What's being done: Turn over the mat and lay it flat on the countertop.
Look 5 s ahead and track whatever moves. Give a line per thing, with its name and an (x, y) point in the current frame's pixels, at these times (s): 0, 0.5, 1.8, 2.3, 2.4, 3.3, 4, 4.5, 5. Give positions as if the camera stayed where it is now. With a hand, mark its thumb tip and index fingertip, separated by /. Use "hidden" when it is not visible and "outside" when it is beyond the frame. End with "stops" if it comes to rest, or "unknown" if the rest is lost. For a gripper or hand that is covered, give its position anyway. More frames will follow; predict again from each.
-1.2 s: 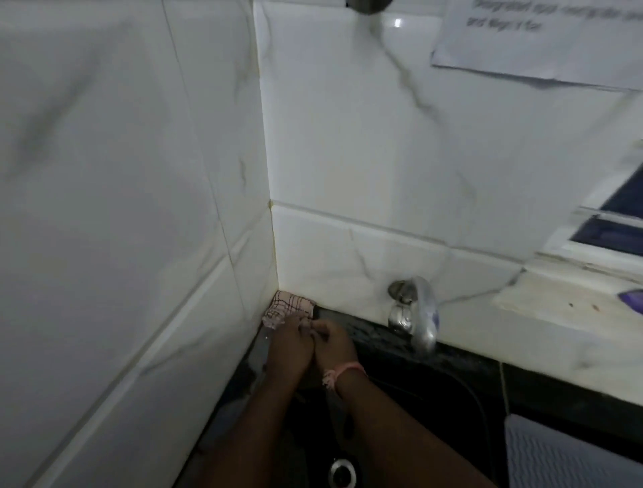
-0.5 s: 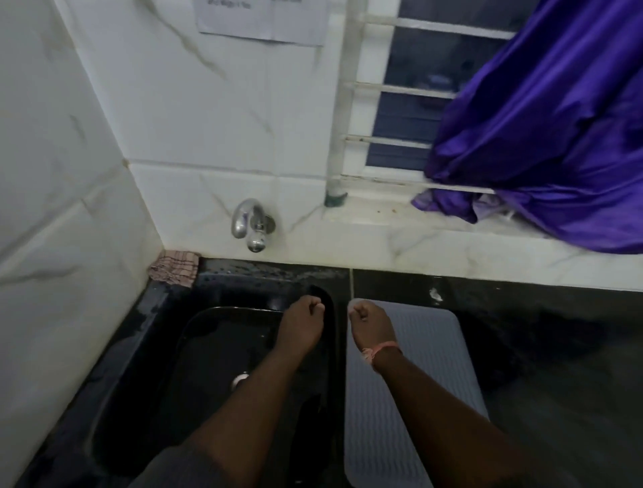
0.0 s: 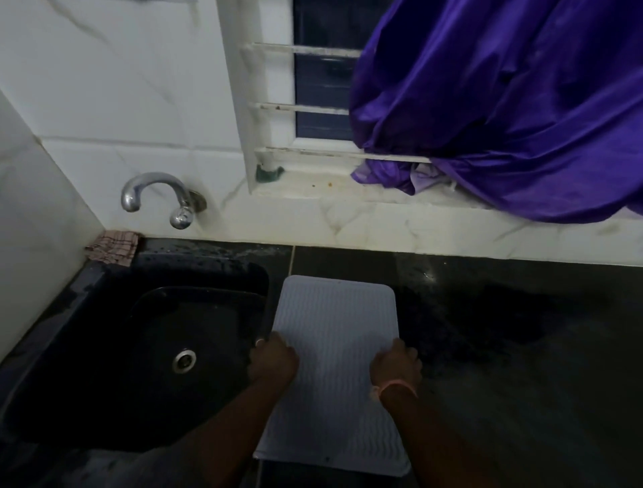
gray ribbed silicone mat: (335, 364) (338, 367) (352, 336) (352, 326) (353, 325) (353, 322) (350, 318) stops
left hand: (287, 350)/(276, 341) (299, 323)/(296, 330) (333, 300)/(321, 279) (332, 294)/(319, 275) (331, 292)/(319, 272) (340, 317)/(330, 297) (338, 331)/(329, 305) stops
right hand: (381, 356)/(395, 347) (386, 332)/(387, 334) (351, 304)/(363, 288) (350, 296)/(362, 280) (350, 293)/(361, 278) (352, 309)/(363, 298) (348, 322)/(357, 303) stops

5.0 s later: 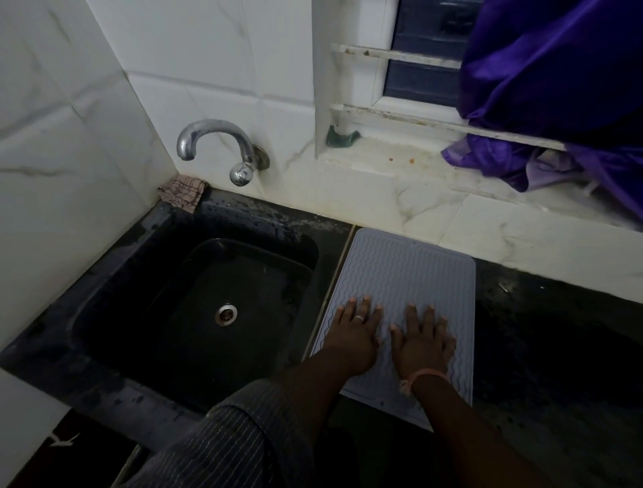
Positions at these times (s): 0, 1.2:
left hand: (379, 336)/(376, 302) (348, 350)/(352, 316)
right hand: (395, 325)/(413, 306) (381, 321)/(399, 303)

